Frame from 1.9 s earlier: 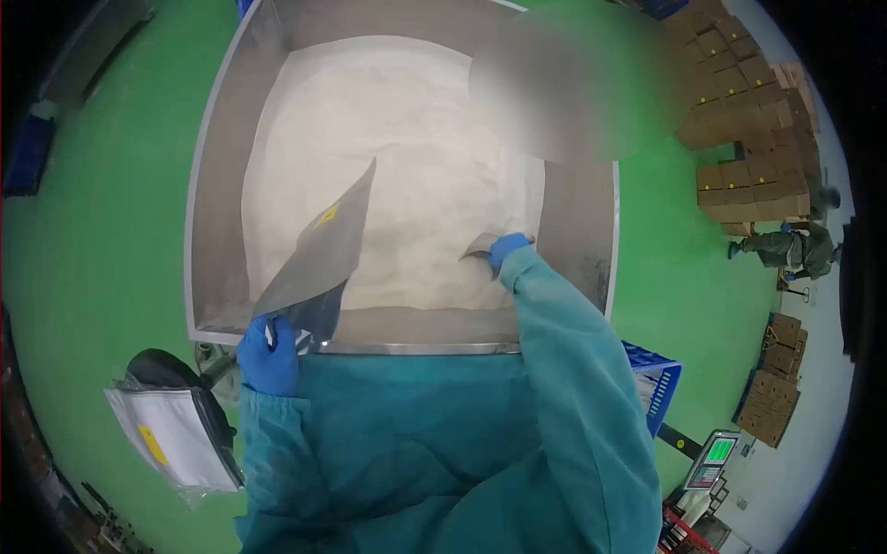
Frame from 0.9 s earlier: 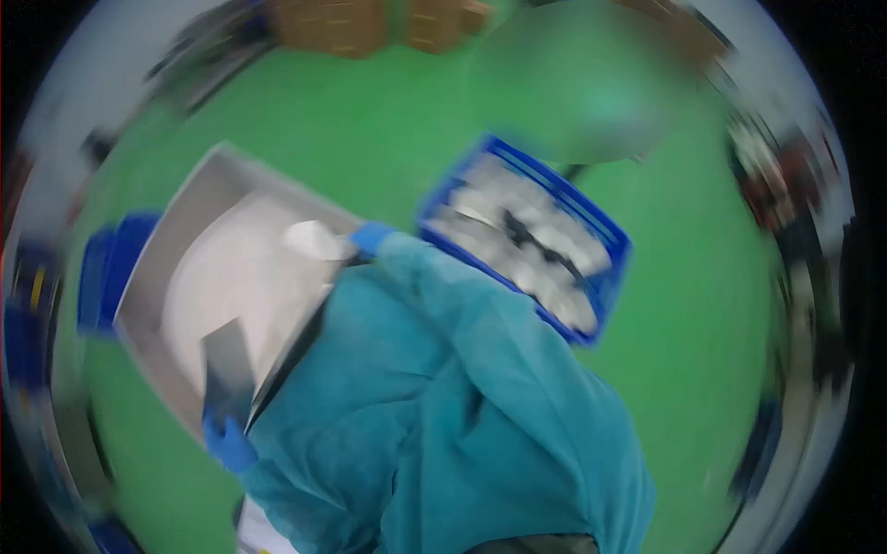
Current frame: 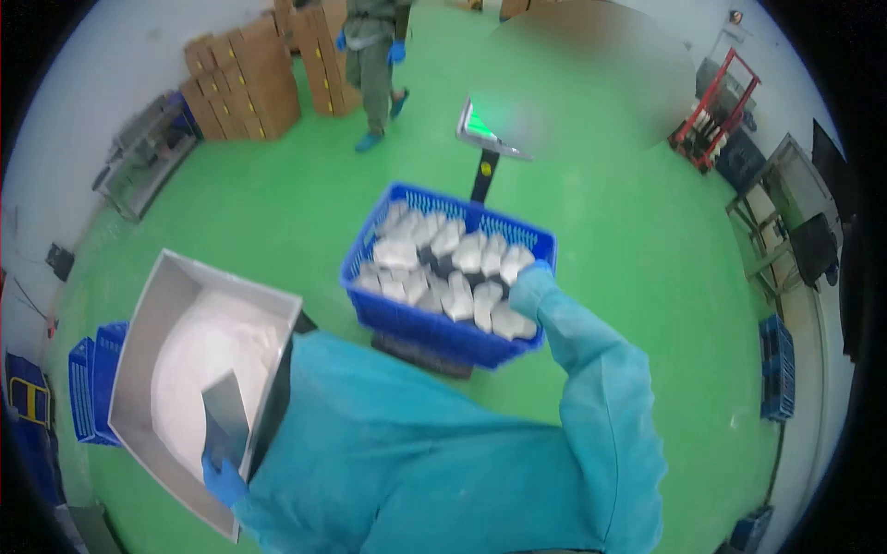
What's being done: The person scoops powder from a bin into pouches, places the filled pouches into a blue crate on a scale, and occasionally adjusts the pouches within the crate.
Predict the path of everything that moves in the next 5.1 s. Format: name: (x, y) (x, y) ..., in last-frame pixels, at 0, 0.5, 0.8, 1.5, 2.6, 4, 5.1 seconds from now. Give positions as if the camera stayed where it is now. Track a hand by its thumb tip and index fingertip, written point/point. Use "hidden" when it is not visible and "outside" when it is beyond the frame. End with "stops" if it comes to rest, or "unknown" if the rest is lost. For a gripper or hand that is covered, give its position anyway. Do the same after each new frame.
metal scoop: (417, 306) (321, 310) (260, 356) hidden (163, 395) (185, 418) (204, 407)
silver foil pouch with yellow label: (224, 420) (206, 437) (198, 430) (193, 432) (220, 437) stops
left hand: (224, 463)/(208, 449) (212, 470)/(196, 459) (201, 463)/(188, 453) (201, 448)/(192, 443) (230, 438)/(223, 435) (210, 445)/(210, 442) (207, 443)/(209, 442)
right hand: (518, 293)/(519, 284) (334, 306)/(338, 301) (260, 344)/(265, 339) (267, 409)/(270, 407) (148, 397)/(148, 392) (164, 431)/(164, 427) (173, 405)/(173, 400)

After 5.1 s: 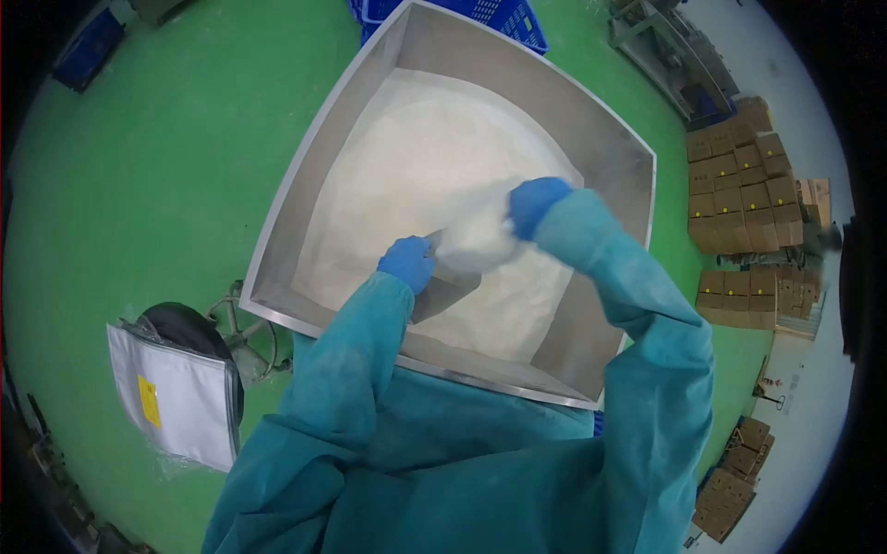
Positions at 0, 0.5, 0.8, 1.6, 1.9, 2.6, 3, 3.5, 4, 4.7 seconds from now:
metal scoop: (480, 238) (479, 198) (464, 232) (523, 317) stops
silver foil pouch with yellow label: (446, 284) (462, 301) (452, 291) (456, 307) (487, 318) (480, 450) outside (621, 536) (597, 519) (581, 499)
left hand: (429, 260)/(426, 253) (440, 314)/(445, 297) (433, 304)/(437, 287) (429, 309)/(432, 302) (426, 313)/(431, 309) (492, 445)/(502, 442) (519, 484)/(525, 466) (517, 471)/(523, 458) (532, 480)/(536, 468) (563, 508)/(565, 478)
right hand: (514, 224)/(518, 217) (489, 192)/(491, 189) (490, 232)/(496, 236) (512, 322)/(533, 304) (539, 333)/(539, 325) (490, 444)/(491, 429) outside (621, 544)/(622, 542) (617, 518)/(614, 518) (578, 498)/(578, 494)

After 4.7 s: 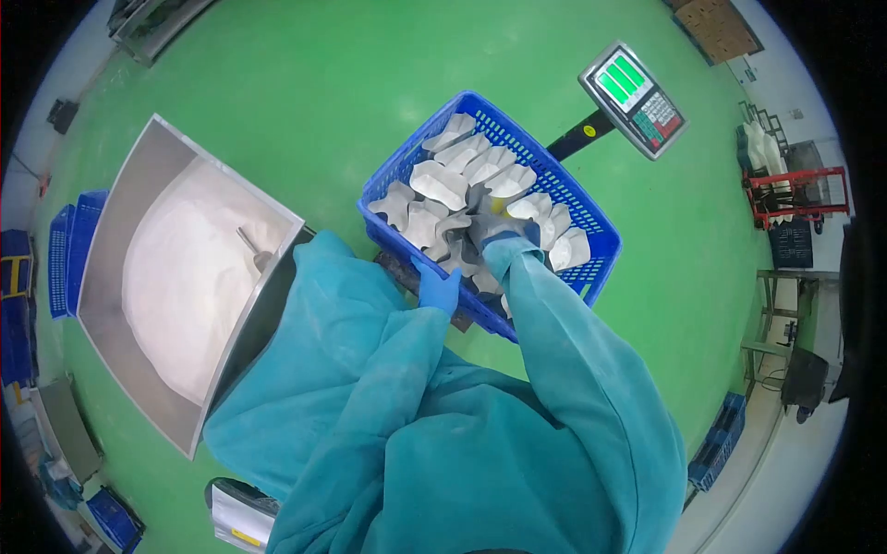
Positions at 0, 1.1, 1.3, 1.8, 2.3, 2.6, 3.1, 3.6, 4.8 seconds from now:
silver foil pouch with yellow label: (239, 520) (239, 520) (239, 520) (239, 520) (239, 520) (245, 526) (185, 485) (205, 420) (153, 435)
left hand: (458, 273)/(412, 259) (440, 290)/(418, 269) (406, 311)/(394, 290) (201, 462)/(196, 463) (247, 498)/(249, 502) (248, 509)/(250, 506) (221, 491)/(217, 499) (276, 453)/(268, 443) (168, 456)/(166, 453)
right hand: (486, 232)/(488, 227) (488, 228)/(486, 225) (498, 226)/(507, 224) (362, 240)/(370, 234) (286, 294)/(292, 291) (263, 305)/(270, 297) (229, 471)/(230, 460) (226, 418)/(216, 413) (234, 370)/(235, 366)

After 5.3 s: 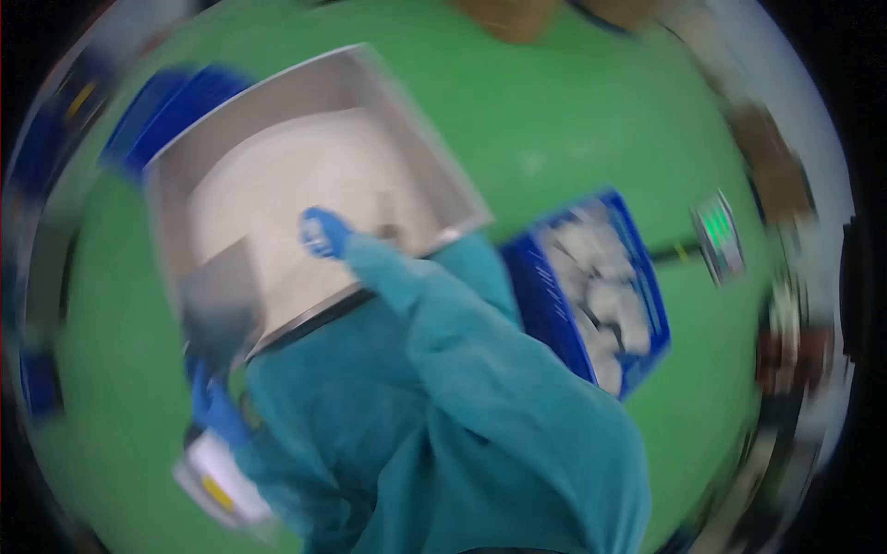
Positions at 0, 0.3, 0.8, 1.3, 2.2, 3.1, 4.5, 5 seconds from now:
metal scoop: (388, 229) (388, 229) (388, 229) (388, 229) (395, 248) (330, 215) hidden (252, 205)
silver foil pouch with yellow label: (222, 305) (292, 289) (338, 271) (292, 277) (249, 244) (271, 242) (231, 270) (234, 261)
left hand: (217, 378)/(203, 359) (260, 365)/(249, 342) (299, 342)/(289, 320) (254, 315)/(246, 294) (255, 263)/(251, 257) (294, 258)/(285, 253) (258, 290)/(257, 284) (248, 269)/(245, 263)
right hand: (310, 216)/(316, 225) (535, 221)/(534, 232) (603, 291)/(600, 296) (582, 240)/(579, 241) (398, 240)/(404, 234) (349, 192)/(356, 183) (281, 262)/(279, 259) (266, 178)/(262, 169)

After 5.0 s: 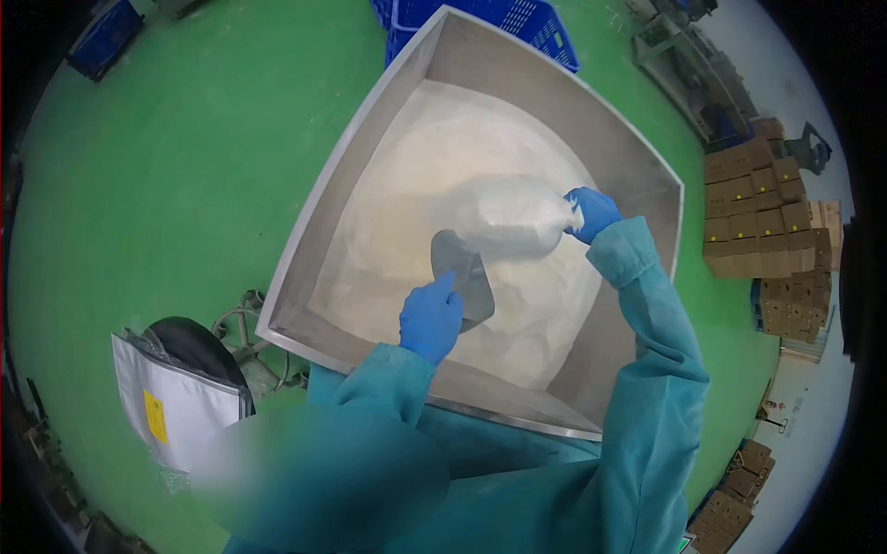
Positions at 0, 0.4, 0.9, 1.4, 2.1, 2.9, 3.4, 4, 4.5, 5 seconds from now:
metal scoop: (513, 217) (500, 299) (493, 244) (433, 253) (486, 338) (516, 277) (549, 287) (575, 374) (551, 432) hidden
silver foil pouch with yellow label: (462, 280) (484, 321) (455, 358) (482, 326) (474, 355) (468, 351) (476, 341) (470, 355) (529, 371) (563, 477)
left hand: (454, 294)/(451, 273) (483, 321)/(473, 288) (473, 388)/(485, 363) (458, 332)/(465, 314) (458, 335)/(465, 321) (441, 348)/(450, 340) (440, 336)/(449, 315) (436, 336)/(447, 318) (457, 358)/(463, 358) (521, 457)/(528, 460)
right hand: (558, 220)/(561, 203) (529, 310)/(534, 301) (503, 245)/(508, 239) (472, 260)/(473, 259) (515, 340)/(523, 330) (542, 285)/(540, 278) (589, 293)/(593, 298) (593, 386)/(607, 378) (562, 377)/(560, 365) (594, 527)/(618, 506)

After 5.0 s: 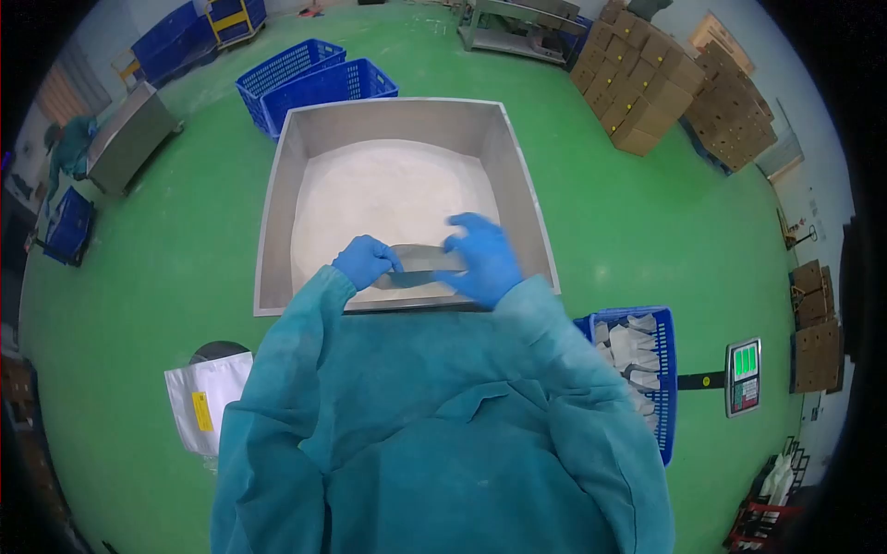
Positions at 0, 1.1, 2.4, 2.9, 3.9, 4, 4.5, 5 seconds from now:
silver foil pouch with yellow label: (419, 266) (680, 447) (624, 444) stops
left hand: (382, 267)/(394, 271) (435, 299)/(441, 287) (520, 364)/(522, 358) (510, 363)/(514, 355) (494, 364)/(498, 356) (512, 364)/(515, 352) (488, 296)/(492, 283) (407, 309)/(391, 306)
right hand: (443, 269)/(449, 246) (687, 445)/(687, 450) (611, 432)/(615, 432) (615, 433)/(619, 432) (667, 445)/(664, 448) (650, 430)/(653, 431) (626, 355)/(626, 352) (624, 426)/(634, 425)

